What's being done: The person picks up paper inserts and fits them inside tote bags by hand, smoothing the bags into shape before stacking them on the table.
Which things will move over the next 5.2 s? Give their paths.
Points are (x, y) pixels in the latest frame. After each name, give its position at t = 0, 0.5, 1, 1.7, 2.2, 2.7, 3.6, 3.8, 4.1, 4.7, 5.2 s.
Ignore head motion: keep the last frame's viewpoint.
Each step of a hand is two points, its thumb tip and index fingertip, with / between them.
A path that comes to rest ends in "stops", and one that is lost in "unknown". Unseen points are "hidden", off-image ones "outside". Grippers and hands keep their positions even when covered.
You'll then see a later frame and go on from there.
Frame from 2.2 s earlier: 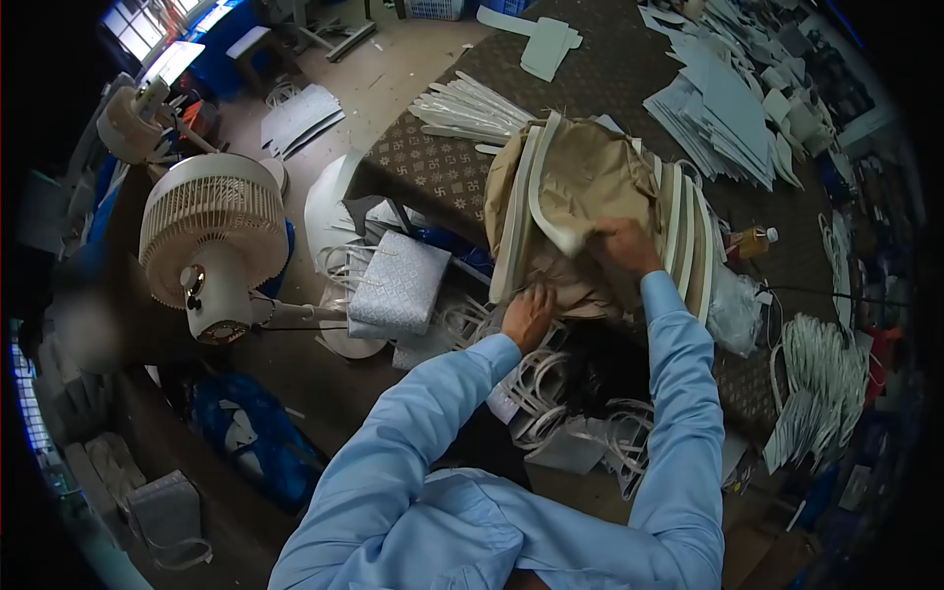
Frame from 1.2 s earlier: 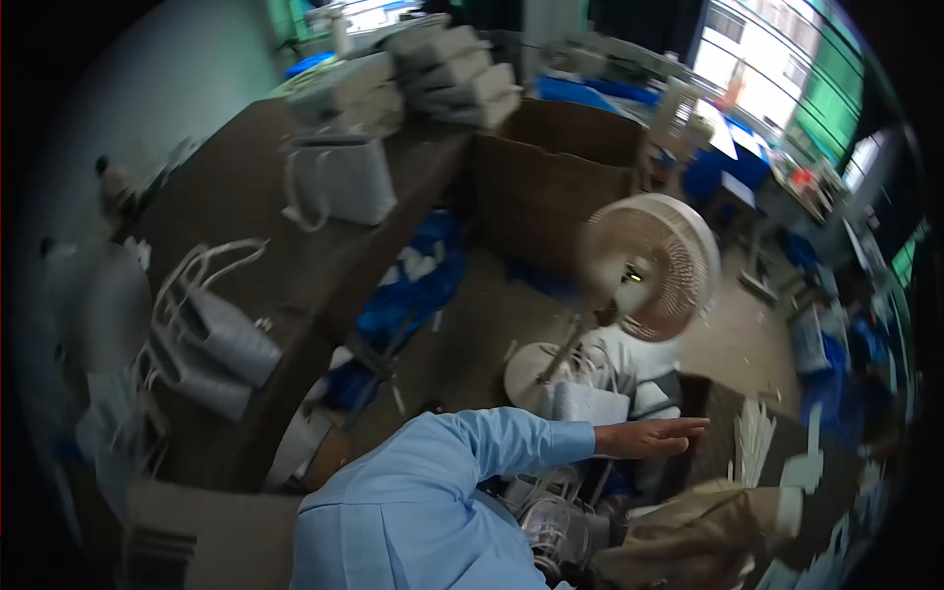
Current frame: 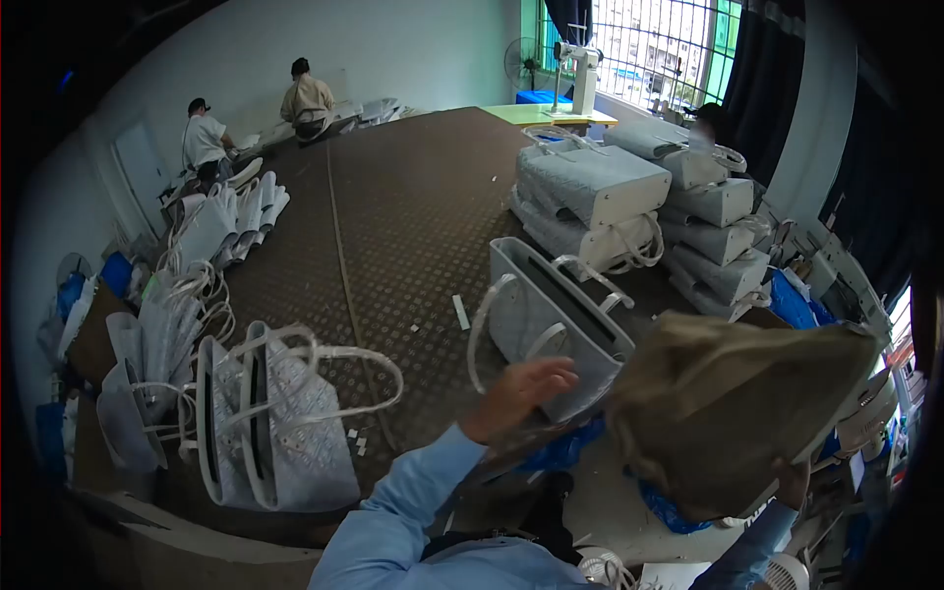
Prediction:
tan bag insert with white trim: (730, 413) (740, 323) (699, 219) (591, 197) (635, 202) (749, 291) (670, 162) (649, 165) (579, 257) (522, 297) (518, 285)
light grey patterned tote bag: (553, 327) (542, 330) (539, 336) (547, 333) (530, 314) (530, 325) (556, 357) (563, 351) (563, 375) (570, 363) (558, 365)
left hand: (561, 386)/(569, 364) (572, 337)/(570, 309) (595, 332)/(572, 328) (548, 289)/(539, 273) (645, 310)/(627, 305) (626, 337)/(622, 334) (521, 321)/(529, 319) (518, 317)/(522, 312) (522, 316)/(523, 307) (520, 320)/(520, 291) (502, 282)/(486, 280)
right hand: (769, 469)/(781, 441) (754, 332)/(752, 320) (737, 258)/(736, 246) (656, 177)/(653, 162) (719, 194)/(724, 193) (762, 298)/(763, 291) (716, 169)/(714, 150) (684, 160)/(677, 140) (624, 274)/(618, 275) (576, 296)/(567, 291) (589, 311)/(568, 296)

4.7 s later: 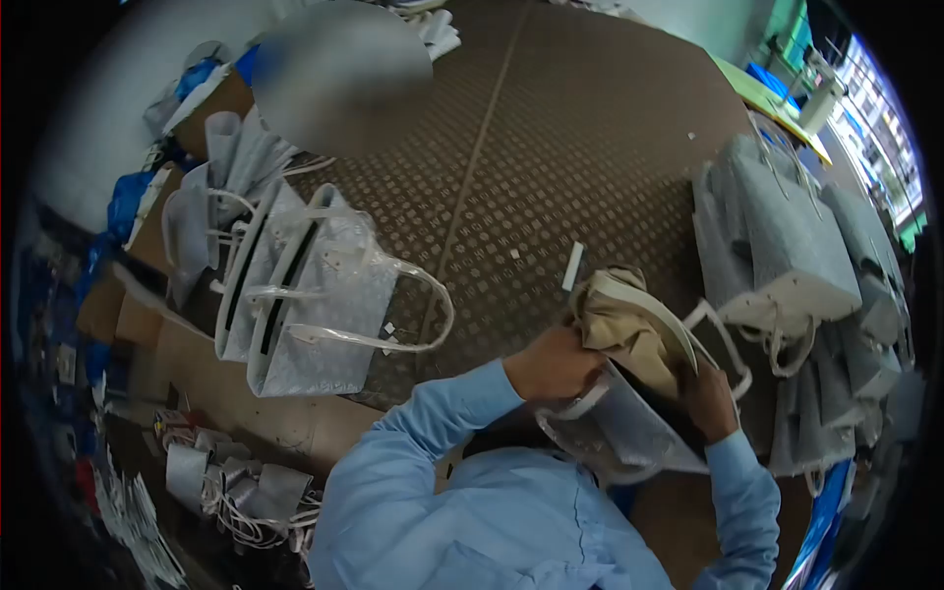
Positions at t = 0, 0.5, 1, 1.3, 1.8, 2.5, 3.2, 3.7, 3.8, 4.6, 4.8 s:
tan bag insert with white trim: (634, 327) (633, 330) (646, 337) (650, 335) (644, 384) (638, 346) (605, 346) (615, 345) (611, 351) (599, 364) (596, 364)
light grey patterned tote bag: (627, 420) (628, 406) (649, 401) (660, 408) (668, 424) (662, 411) (650, 401) (652, 419) (643, 412) (629, 408) (627, 410)
left hand: (604, 372)/(629, 342) (612, 329)/(600, 303) (615, 338)/(602, 338) (635, 348)/(633, 339) (629, 367)/(632, 325) (629, 377)/(629, 330) (606, 331)/(590, 325) (585, 323)/(584, 320) (579, 323)/(587, 321) (559, 332)/(575, 326) (559, 333)/(575, 326)
right hand: (685, 377)/(681, 361) (680, 408)/(675, 376) (681, 404)/(675, 379) (667, 389)/(671, 352) (658, 401)/(652, 360) (651, 367)/(645, 347) (609, 369)/(611, 365) (621, 363)/(630, 370) (616, 368)/(630, 374) (605, 379)/(622, 387) (605, 378)/(621, 387)

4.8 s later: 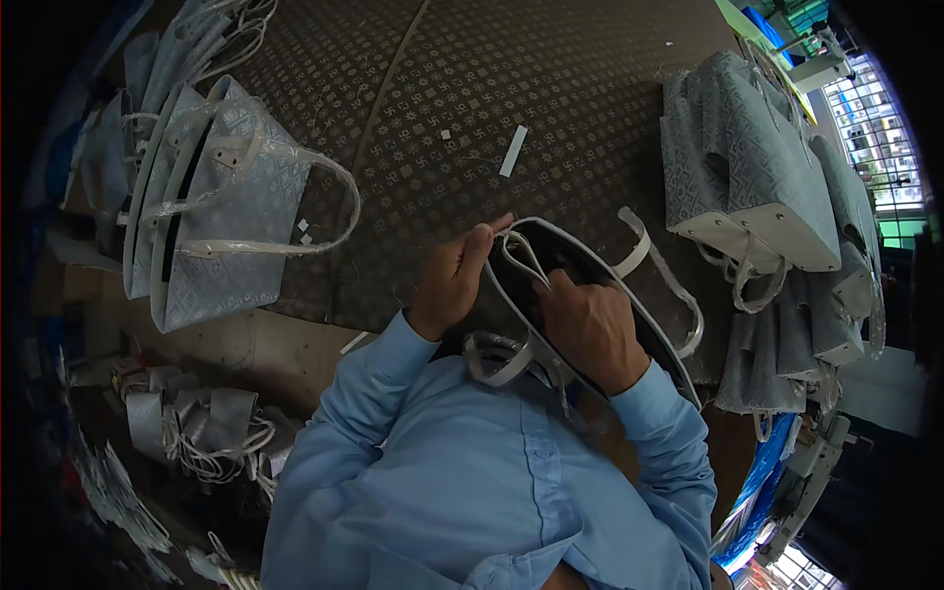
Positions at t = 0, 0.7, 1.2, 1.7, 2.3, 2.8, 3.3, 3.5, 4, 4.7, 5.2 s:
tan bag insert with white trim: (531, 270) (520, 276) (529, 276) (613, 307) (566, 206) (578, 205) (577, 209) (577, 208) (571, 209) (585, 186) (576, 214)
light grey patterned tote bag: (568, 332) (563, 319) (579, 322) (610, 321) (565, 209) (576, 213) (573, 224) (577, 221) (574, 221) (587, 191) (576, 219)
left hand: (483, 227)/(506, 219) (498, 256)/(496, 240) (502, 243)/(501, 249) (492, 237)/(487, 239) (536, 339)/(538, 307) (541, 333)/(534, 313) (540, 331)/(525, 315) (541, 328)/(526, 313) (547, 333)/(535, 323) (581, 342)/(571, 337) (523, 320)/(557, 268)
right hand: (541, 289)/(562, 302) (539, 293)/(554, 299) (534, 302)/(562, 286) (744, 372)/(754, 358) (636, 212)/(658, 194) (609, 204)/(610, 234) (609, 201)/(610, 232) (615, 204)/(613, 233) (603, 202)/(604, 235) (638, 248)/(651, 250) (550, 351)/(568, 318)

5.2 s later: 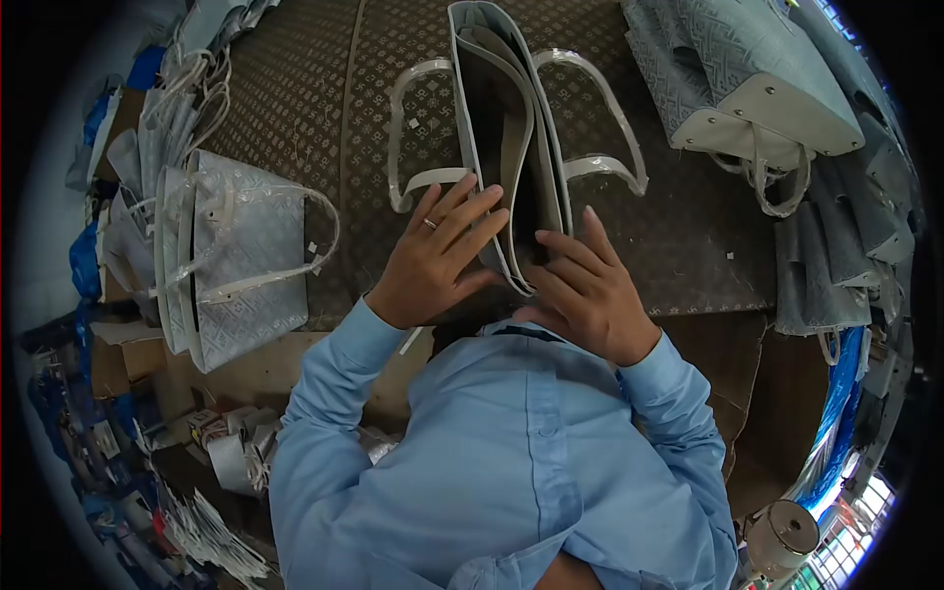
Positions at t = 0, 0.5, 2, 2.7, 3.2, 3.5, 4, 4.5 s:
tan bag insert with white trim: (509, 155) (509, 162) (537, 167) (484, 174) (513, 174) (525, 161) (534, 153) (539, 157)
light grey patterned tote bag: (510, 159) (506, 165) (519, 190) (487, 211) (514, 180) (523, 169) (529, 163) (534, 167)
left hand: (494, 280)/(503, 217) (493, 263)/(485, 228) (454, 155)/(439, 122) (327, 195)/(336, 179) (496, 337)/(483, 251) (494, 329)/(482, 273) (494, 303)/(488, 299) (497, 299)/(498, 295)
right hand: (525, 306)/(532, 266) (517, 292)/(532, 276) (629, 323)/(620, 292) (662, 158)/(656, 132) (582, 42)/(580, 31) (520, 291)/(521, 277) (520, 345)/(522, 313) (533, 343)/(539, 314)

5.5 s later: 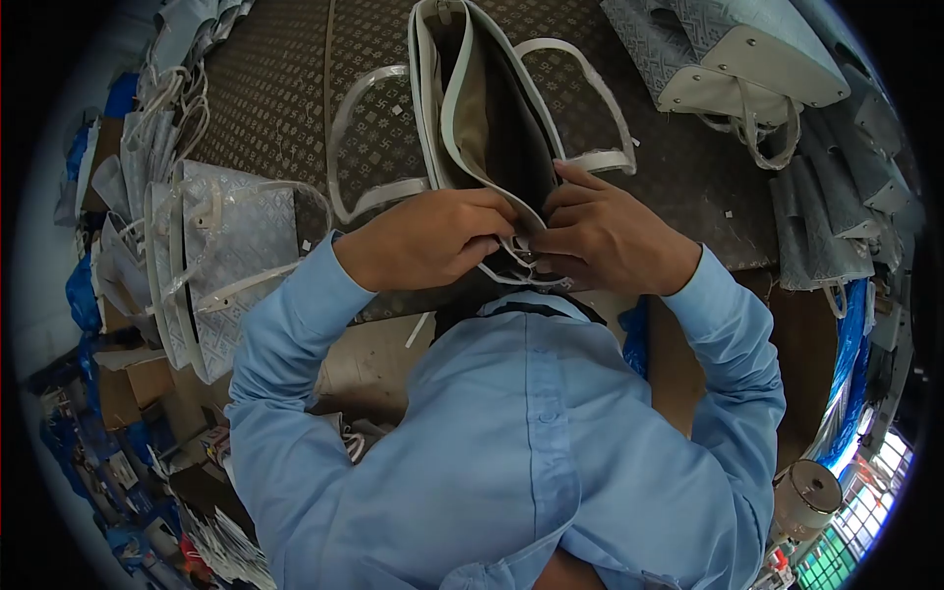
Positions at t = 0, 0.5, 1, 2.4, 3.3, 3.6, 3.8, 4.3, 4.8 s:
tan bag insert with white trim: (484, 125) (490, 135) (487, 131) (490, 142) (495, 144) (492, 139) (492, 139) (500, 140) (500, 160)
light grey patterned tote bag: (484, 136) (490, 146) (487, 143) (490, 149) (495, 152) (492, 145) (491, 145) (499, 146) (500, 165)
left hand: (495, 252)/(510, 237) (524, 293)/(527, 262) (524, 289)/(525, 268) (511, 291)/(511, 277) (538, 297)/(539, 289) (534, 302)/(538, 293) (533, 304)/(538, 296) (541, 303)/(542, 289) (502, 298)/(495, 272)
right hand: (552, 266)/(545, 250) (559, 268)/(548, 257) (561, 278)/(545, 261) (541, 290)/(543, 271) (563, 295)/(541, 266) (564, 287)/(549, 271) (565, 285)/(555, 273) (562, 296)/(555, 283) (517, 308)/(523, 271)

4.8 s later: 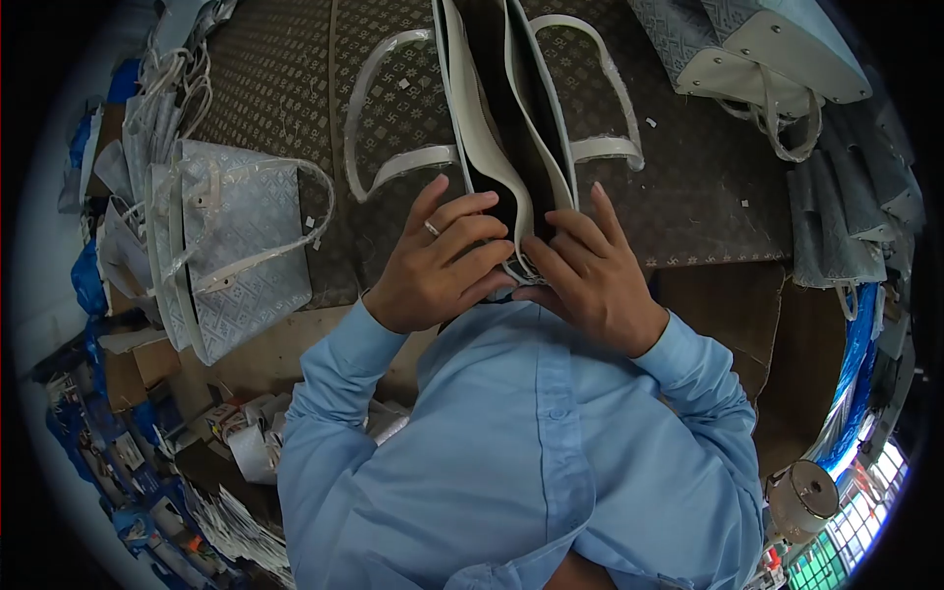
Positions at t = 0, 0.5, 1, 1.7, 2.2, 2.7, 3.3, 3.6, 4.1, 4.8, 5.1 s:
tan bag insert with white trim: (509, 133) (500, 133) (494, 123) (504, 114) (498, 113) (504, 119) (486, 96) (509, 96) (475, 118) (567, 150) (581, 112)
light grey patterned tote bag: (509, 139) (500, 138) (494, 129) (503, 119) (498, 118) (503, 127) (487, 105) (494, 111) (476, 124) (564, 166) (572, 147)
left hand: (508, 280)/(502, 253) (505, 270)/(493, 246) (476, 228)/(478, 217) (482, 217)/(480, 211) (470, 257)/(478, 233) (513, 287)/(503, 271) (527, 297)/(509, 269) (560, 292)/(542, 275) (457, 297)/(439, 295) (413, 185)/(391, 167) (499, 144)/(471, 131)
right hand: (524, 292)/(531, 252) (516, 292)/(524, 261) (503, 285)/(516, 259) (500, 289)/(520, 265) (498, 297)/(515, 266) (557, 299)/(559, 269) (548, 290)/(546, 268) (577, 61)/(569, 26) outside (703, 148)/(695, 138) (673, 173)/(682, 135)

